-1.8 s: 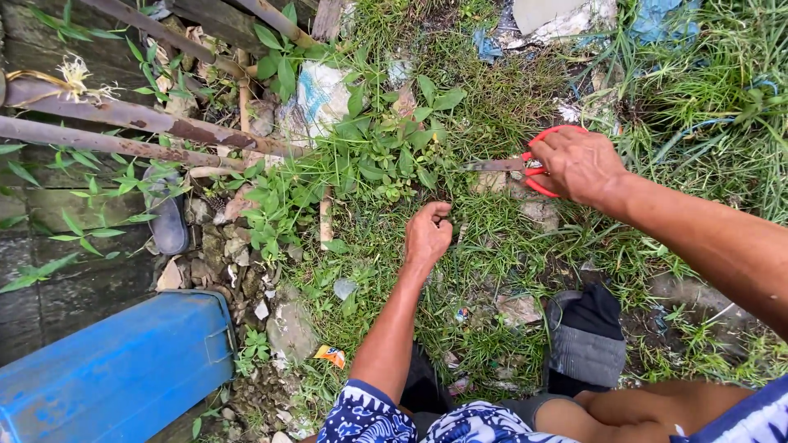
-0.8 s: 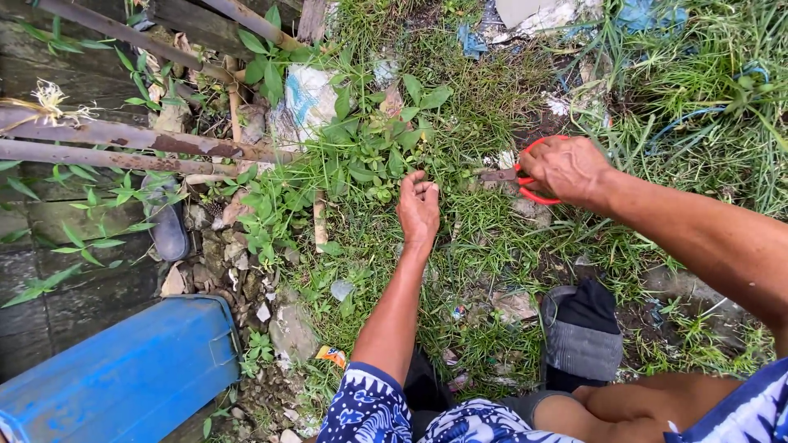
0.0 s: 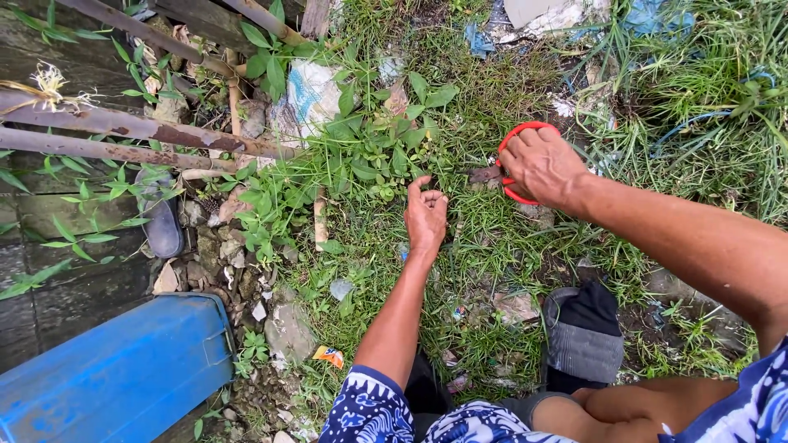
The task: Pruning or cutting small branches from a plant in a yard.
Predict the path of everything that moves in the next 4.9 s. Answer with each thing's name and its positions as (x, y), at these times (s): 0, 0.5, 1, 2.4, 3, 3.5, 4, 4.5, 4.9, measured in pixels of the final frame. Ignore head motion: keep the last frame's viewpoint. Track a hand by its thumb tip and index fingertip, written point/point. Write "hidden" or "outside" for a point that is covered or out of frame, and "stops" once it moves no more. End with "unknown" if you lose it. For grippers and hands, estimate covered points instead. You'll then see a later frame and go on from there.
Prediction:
red-handled scissors: (497, 174) (521, 175) (525, 182) (516, 184) (501, 187) (516, 163) (504, 178) (487, 189) (506, 179)
left hand: (444, 198)/(427, 178) (451, 201)/(435, 177) (457, 203)/(451, 172) (455, 213)/(449, 179) (453, 207)/(450, 179) (448, 198)/(422, 174) (442, 195)/(425, 169) (440, 195)/(422, 176) (431, 204)/(419, 183)
right hand: (514, 175)/(515, 150) (526, 186)/(546, 164) (539, 201)/(537, 156) (523, 203)/(530, 164) (511, 194)/(522, 172) (518, 180)/(530, 143) (514, 186)/(518, 159) (499, 186)/(500, 173) (511, 192)/(521, 160)

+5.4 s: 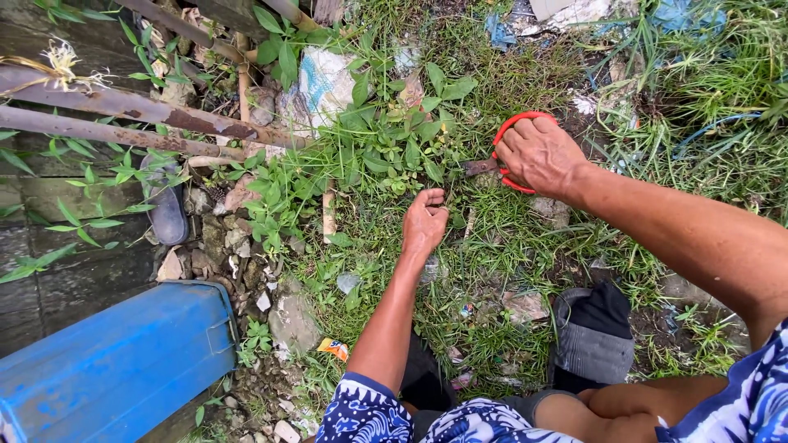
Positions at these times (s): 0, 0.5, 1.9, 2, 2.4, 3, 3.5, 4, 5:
red-handled scissors: (495, 164) (516, 174) (516, 163) (519, 167) (527, 164) (497, 175) (517, 172) (520, 159) (467, 137)
left hand: (443, 212)/(440, 193) (445, 200)/(435, 187) (465, 170)/(457, 142) (464, 170)/(455, 143) (453, 178)/(439, 156) (449, 189)/(437, 169) (446, 210)/(438, 190) (438, 187)/(421, 183) (430, 178)/(403, 166)
right hand: (511, 164)/(510, 146) (530, 179)/(538, 159) (522, 173)/(534, 147) (522, 177)/(540, 153) (528, 181)/(546, 150) (509, 175)/(514, 160) (525, 181)/(526, 154) (520, 182)/(534, 140) (476, 153)/(482, 118)

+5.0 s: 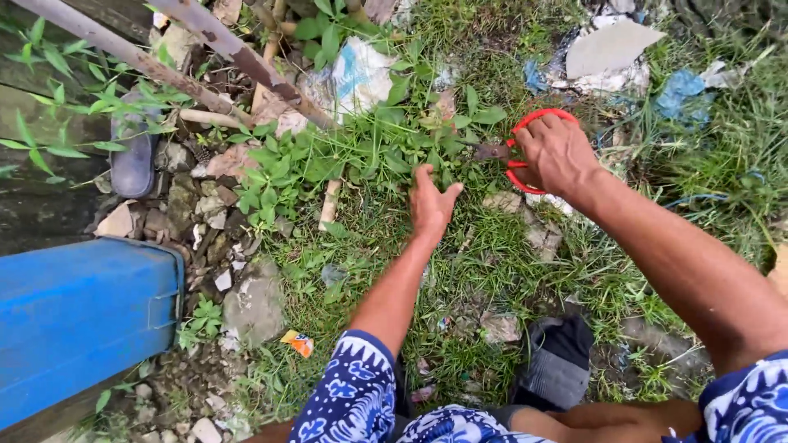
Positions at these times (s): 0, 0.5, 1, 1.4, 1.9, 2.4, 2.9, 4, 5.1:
red-handled scissors: (508, 153) (479, 170) (504, 149) (605, 129) (607, 145) (584, 145) (543, 148) (604, 145) (565, 161)
left hand: (457, 185)/(433, 167) (432, 186)/(425, 178) (440, 194)/(436, 186) (481, 188)/(471, 172) (486, 159)/(483, 132) (475, 157)/(468, 134) (491, 156)/(483, 127) (532, 165)/(529, 165) (505, 179)/(506, 177)
right hand: (513, 169)/(527, 137) (490, 177)/(491, 154) (511, 164)/(523, 145) (598, 151)/(623, 130) (596, 168)/(622, 142) (580, 168)/(603, 133) (550, 165)/(562, 132) (605, 167)/(626, 129) (579, 172)/(582, 149)

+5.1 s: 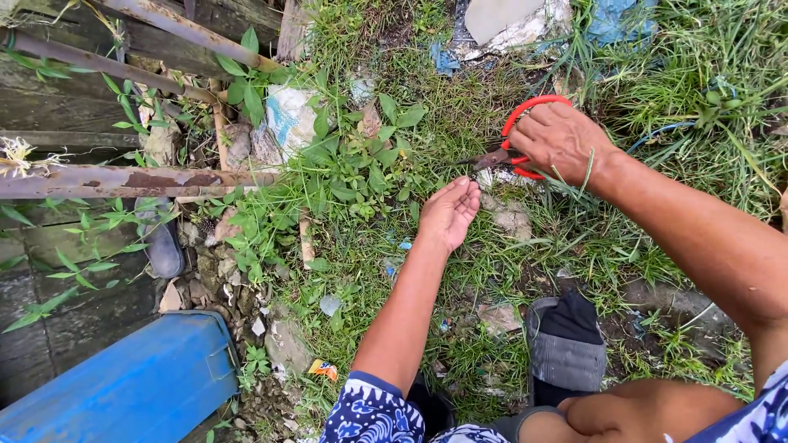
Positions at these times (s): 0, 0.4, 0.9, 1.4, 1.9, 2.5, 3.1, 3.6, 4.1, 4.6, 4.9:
red-handled scissors: (507, 153) (510, 160) (552, 124) (530, 144) (504, 153) (540, 137) (549, 124) (521, 132) (518, 141) (549, 112) (537, 117)
left hand: (463, 182)/(466, 178) (465, 187)/(468, 184) (459, 179)/(463, 185) (467, 162)/(476, 171) (467, 167)/(473, 175) (479, 218)/(480, 218) (462, 144)/(477, 158) (465, 148)/(472, 156) (468, 157)/(474, 165) (465, 193)/(463, 193) (443, 140)/(421, 125)
right hand: (524, 160)/(519, 136) (523, 165)/(526, 145) (559, 148)/(569, 106) (538, 162)/(545, 125) (520, 166)/(522, 134) (544, 149)/(559, 125) (555, 148)/(564, 104) (528, 151)/(539, 115) (522, 152)/(534, 125) (546, 132)/(568, 103) (533, 144)/(550, 97)

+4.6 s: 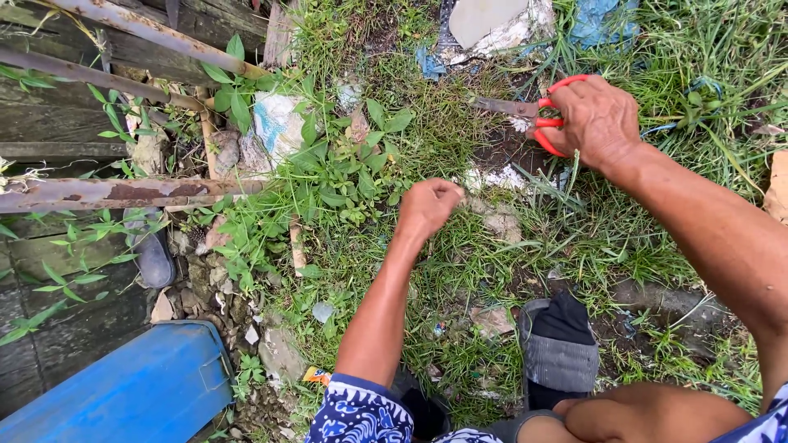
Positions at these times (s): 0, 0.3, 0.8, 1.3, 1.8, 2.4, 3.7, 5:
red-handled scissors: (538, 111) (526, 116) (488, 114) (516, 102) (544, 104) (536, 115) (521, 114) (515, 132)
left hand: (458, 193)/(455, 193) (435, 140)/(413, 126) (438, 119)/(425, 85) (437, 149)/(429, 125) (470, 141)/(440, 104) (450, 112)/(442, 72) (440, 151)/(430, 127) (443, 140)/(430, 101)
right hand: (535, 131)/(556, 102) (523, 143)/(538, 96) (490, 139)/(502, 91) (509, 124)/(536, 98) (531, 130)/(563, 91) (529, 143)/(556, 99) (519, 134)/(544, 109) (521, 154)/(532, 110)

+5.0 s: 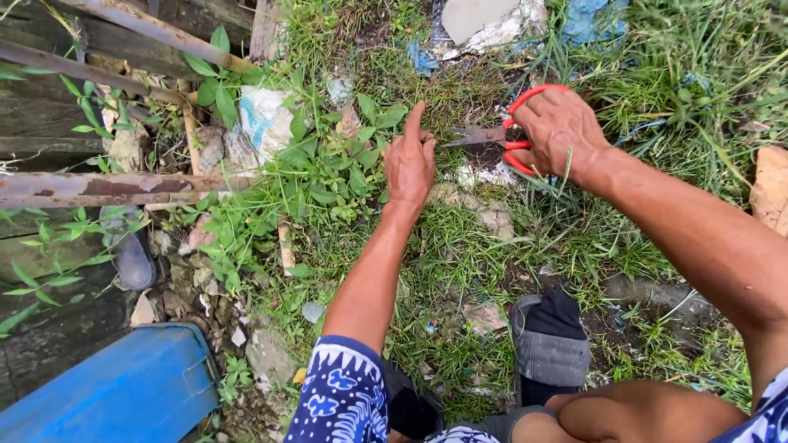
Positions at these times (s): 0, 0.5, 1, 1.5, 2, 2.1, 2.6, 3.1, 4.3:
red-handled scissors: (505, 134) (477, 126) (490, 134) (522, 131) (525, 142) (519, 147) (506, 152) (507, 163) (517, 148)
left hand: (432, 142)/(420, 103) (430, 138)/(416, 101) (429, 150)/(416, 119) (452, 198)/(442, 174) (445, 164)/(432, 134) (442, 167)/(429, 137) (447, 168)/(433, 140) (443, 178)/(433, 155) (445, 171)/(433, 146)
right hand: (510, 157)/(521, 112) (484, 147)/(492, 107) (497, 149)/(513, 122) (525, 148)/(535, 114) (534, 160)/(537, 120) (533, 162)/(532, 125) (516, 162)/(518, 133) (514, 174)/(523, 150) (520, 166)/(527, 129)

